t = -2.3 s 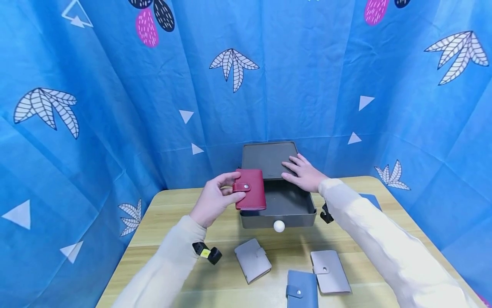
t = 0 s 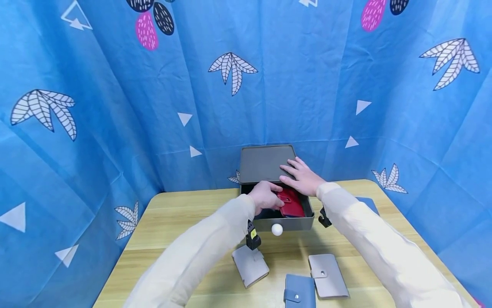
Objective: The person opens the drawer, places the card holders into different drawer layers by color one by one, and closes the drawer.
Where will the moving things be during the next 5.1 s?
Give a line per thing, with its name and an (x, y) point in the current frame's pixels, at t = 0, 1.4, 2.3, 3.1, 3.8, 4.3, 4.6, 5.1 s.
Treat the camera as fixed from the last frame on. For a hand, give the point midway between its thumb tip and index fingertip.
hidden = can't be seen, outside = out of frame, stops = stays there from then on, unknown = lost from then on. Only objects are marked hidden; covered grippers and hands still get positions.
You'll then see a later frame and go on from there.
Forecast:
left hand: (282, 198) (284, 203) (273, 191) (254, 177) unknown

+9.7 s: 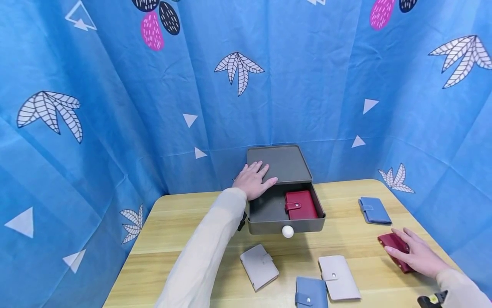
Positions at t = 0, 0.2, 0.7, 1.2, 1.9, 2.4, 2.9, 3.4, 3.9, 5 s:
red card holder: (400, 252) (399, 251) (398, 253) (398, 253) (382, 249) (364, 244) (355, 239) (346, 232) (339, 225) (338, 222)
right hand: (390, 239) (390, 243) (388, 247) (387, 248) (371, 247) (354, 243) (346, 237) (337, 231) (330, 224) (329, 218)

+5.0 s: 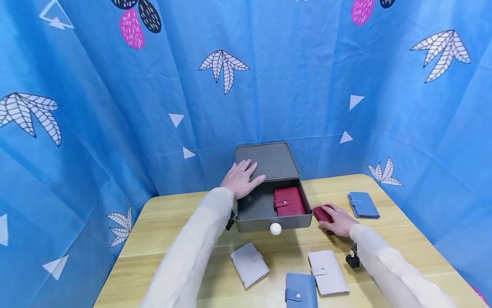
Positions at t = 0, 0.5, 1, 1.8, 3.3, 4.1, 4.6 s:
right hand: (318, 215) (323, 213) (325, 214) (326, 216) (324, 213) (328, 215) (331, 216)

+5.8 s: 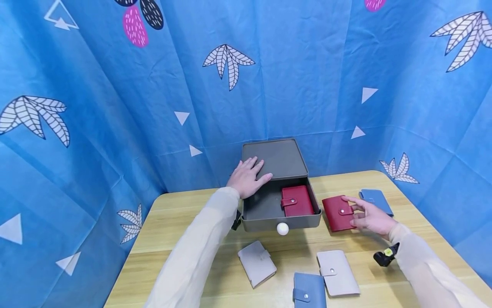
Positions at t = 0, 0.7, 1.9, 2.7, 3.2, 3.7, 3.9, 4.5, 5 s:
red card holder: (339, 213) (339, 208) (341, 185) (323, 178) (307, 182) (291, 190) (285, 194) (273, 199) (268, 203)
right hand: (344, 211) (344, 207) (349, 183) (329, 174) (312, 178) (293, 184) (286, 187) (272, 194) (266, 198)

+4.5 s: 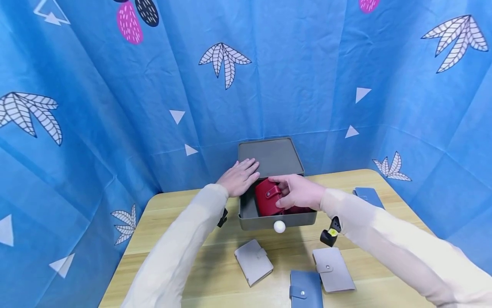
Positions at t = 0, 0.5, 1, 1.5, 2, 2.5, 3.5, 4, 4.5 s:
red card holder: (270, 198) (265, 201) (260, 204) (257, 204) stops
right hand: (268, 192) (262, 197) (259, 203) (257, 203) (258, 205) (260, 207) (270, 203) (286, 223) (283, 240)

